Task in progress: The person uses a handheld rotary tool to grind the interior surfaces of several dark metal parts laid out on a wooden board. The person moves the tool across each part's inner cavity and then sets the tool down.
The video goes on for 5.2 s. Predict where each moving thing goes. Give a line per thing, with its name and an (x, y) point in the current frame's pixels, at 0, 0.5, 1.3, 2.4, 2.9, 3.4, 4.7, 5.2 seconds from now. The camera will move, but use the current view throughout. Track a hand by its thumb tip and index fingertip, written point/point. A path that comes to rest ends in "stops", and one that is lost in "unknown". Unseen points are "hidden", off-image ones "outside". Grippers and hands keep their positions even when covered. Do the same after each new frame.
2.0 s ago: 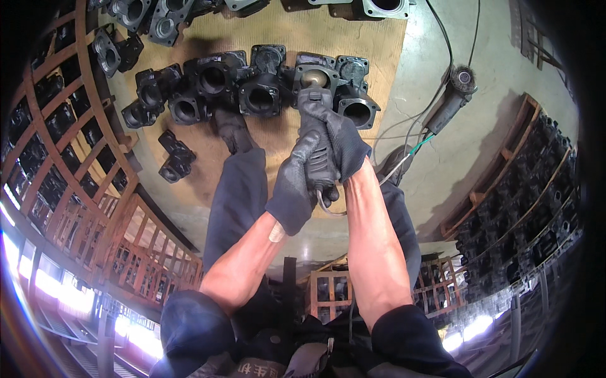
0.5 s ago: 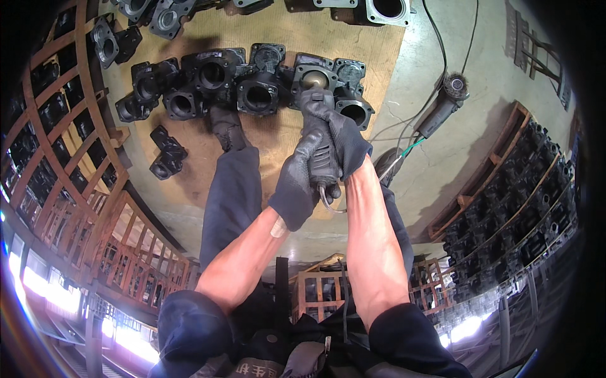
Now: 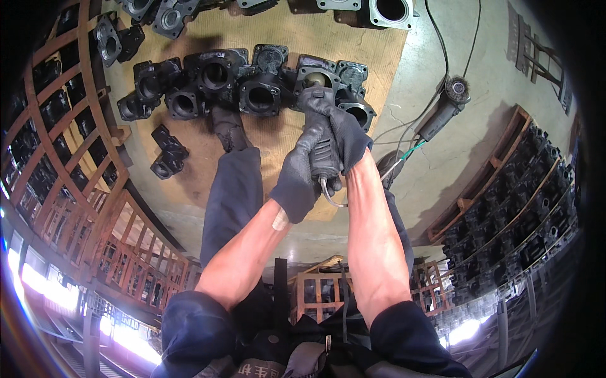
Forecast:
black corded rotary grinder: (321, 133) (319, 141) (323, 143) (329, 146) (326, 142) (324, 150) (325, 146) (322, 137)
left hand: (315, 128)/(330, 136) (309, 140)/(324, 144) (314, 141)/(335, 146) (322, 151)/(339, 155) (317, 142)/(334, 148) (316, 156)/(331, 158) (319, 148)/(336, 157) (318, 135)/(332, 142)
right hand: (315, 104)/(312, 109) (313, 110)/(311, 120) (318, 114)/(316, 117) (323, 118)/(320, 124) (320, 114)/(316, 122) (319, 123)/(315, 128) (321, 118)/(315, 122) (321, 108)/(313, 114)

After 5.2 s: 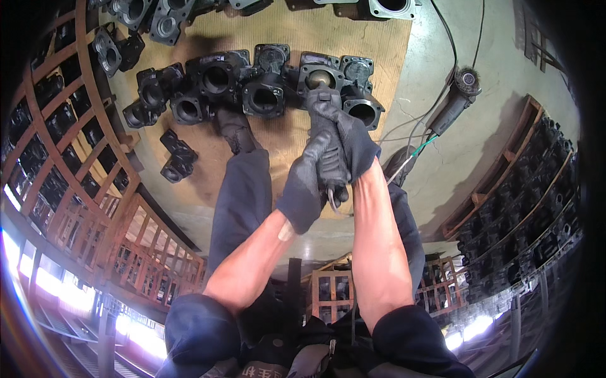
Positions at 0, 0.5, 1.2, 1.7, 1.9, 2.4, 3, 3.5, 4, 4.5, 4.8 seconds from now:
black corded rotary grinder: (328, 138) (318, 134) (316, 143) (319, 151) (319, 151) (324, 151) (333, 139) (334, 140) (307, 178) (277, 164) (277, 161)
left hand: (323, 137)/(338, 143) (307, 130)/(324, 137) (310, 144)/(321, 152) (310, 151)/(326, 159) (312, 151)/(328, 160) (316, 153)/(333, 162) (324, 139)/(344, 146) (327, 137)/(344, 144) (306, 184)/(320, 189) (272, 172)/(290, 172) (267, 165)/(285, 168)
right hand: (325, 108)/(318, 114) (314, 102)/(310, 109) (311, 114)/(308, 122) (316, 123)/(313, 129) (318, 121)/(314, 128) (322, 121)/(316, 127) (329, 109)/(324, 117) (327, 109)/(325, 117) (297, 151)/(296, 158) (265, 140)/(271, 152) (266, 135)/(271, 145)

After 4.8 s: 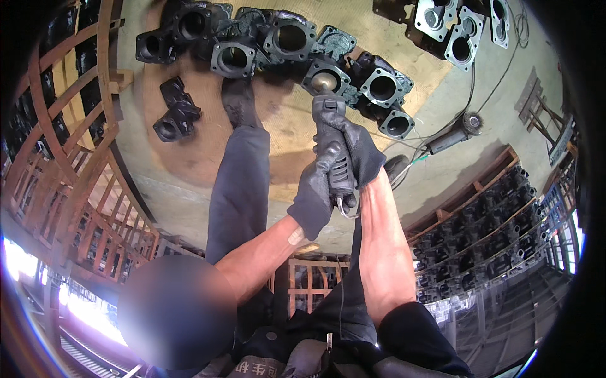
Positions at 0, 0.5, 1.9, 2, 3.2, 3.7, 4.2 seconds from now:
black corded rotary grinder: (334, 146) (332, 148) (327, 144) (328, 141) (327, 132) (331, 140) (328, 127)
left hand: (329, 149)/(341, 155) (328, 152)/(340, 159) (323, 147)/(332, 155) (324, 143)/(334, 151) (320, 128)/(334, 137) (319, 140)/(336, 144) (320, 125)/(337, 131)
right hand: (331, 117)/(324, 128) (331, 120)/(322, 131) (325, 116)/(312, 125) (324, 113)/(313, 123) (325, 103)/(318, 109) (327, 112)/(319, 123) (325, 101)/(319, 104)

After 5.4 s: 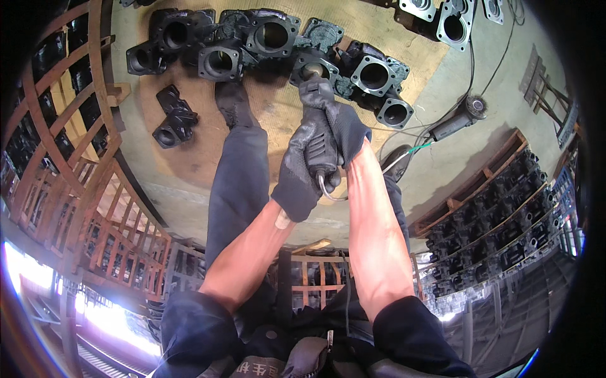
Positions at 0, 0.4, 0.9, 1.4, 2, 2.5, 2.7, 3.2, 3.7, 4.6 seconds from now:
black corded rotary grinder: (319, 126) (317, 135) (319, 142) (319, 131) (316, 146) (318, 139) (318, 136) (305, 127) (290, 124) (269, 108)
left hand: (306, 126)/(327, 131) (305, 136)/(325, 139) (305, 144)/(325, 150) (306, 133)/(327, 140) (303, 151)/(322, 154) (309, 141)/(327, 145) (306, 139)/(324, 145) (298, 117)/(310, 129) (287, 114)/(293, 126) (266, 117)/(283, 129)
right hand: (312, 100)/(307, 106) (310, 108)/(305, 118) (312, 113)/(310, 127) (312, 105)/(308, 119) (310, 118)/(306, 132) (313, 111)/(308, 123) (312, 108)/(309, 119) (302, 93)/(297, 93) (300, 91)/(296, 90) (267, 76)/(263, 86)

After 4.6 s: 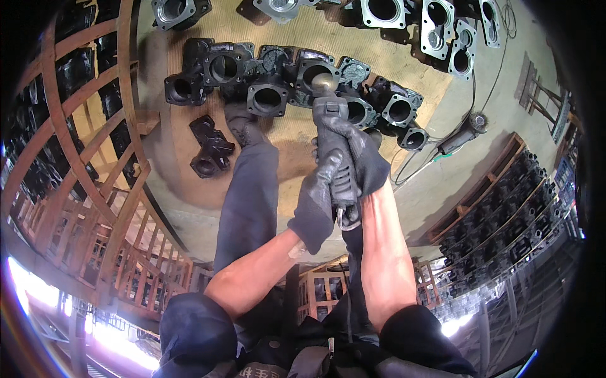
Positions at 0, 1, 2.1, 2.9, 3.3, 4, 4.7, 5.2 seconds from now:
black corded rotary grinder: (334, 148) (326, 138) (324, 136) (322, 131) (324, 124) (327, 132) (323, 123) (330, 130)
left hand: (335, 157)/(345, 166) (318, 141)/(336, 149) (317, 137)/(331, 146) (319, 135)/(329, 143) (316, 119)/(335, 131) (316, 132)/(337, 139) (312, 118)/(333, 124) (317, 129)/(337, 135)
right hand: (334, 122)/(323, 128) (320, 110)/(315, 118) (318, 108)/(311, 117) (316, 105)/(311, 113) (315, 93)/(313, 99) (320, 101)/(315, 104) (318, 96)/(313, 99) (319, 103)/(319, 105)

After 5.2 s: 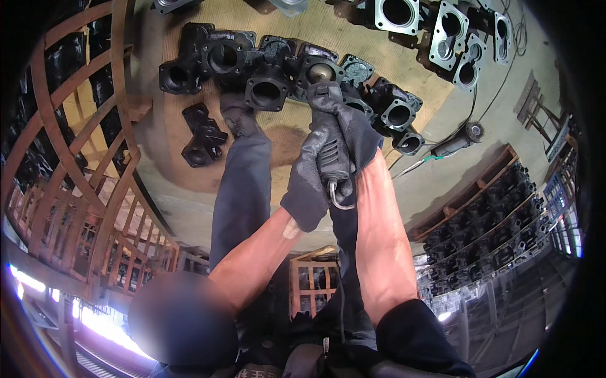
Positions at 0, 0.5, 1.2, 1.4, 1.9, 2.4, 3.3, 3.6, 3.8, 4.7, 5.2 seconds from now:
black corded rotary grinder: (329, 131) (330, 135) (330, 134) (327, 124) (328, 136) (326, 140) (326, 139) (328, 130) (329, 141) (321, 140) (324, 130)
left hand: (317, 131)/(337, 138) (317, 136)/(335, 144) (316, 136)/(334, 140) (318, 121)/(335, 127) (317, 140)/(336, 143) (315, 145)/(334, 149) (313, 144)/(333, 146) (321, 133)/(336, 135) (322, 146)/(336, 148) (311, 141)/(330, 150) (316, 131)/(332, 140)
right hand: (321, 103)/(320, 103) (320, 107)/(320, 112) (320, 106)/(318, 113) (318, 94)/(316, 94) (320, 109)/(318, 116) (321, 109)/(316, 110) (320, 109)/(314, 111) (323, 103)/(317, 108) (324, 108)/(318, 115) (319, 111)/(311, 117) (318, 102)/(311, 107)

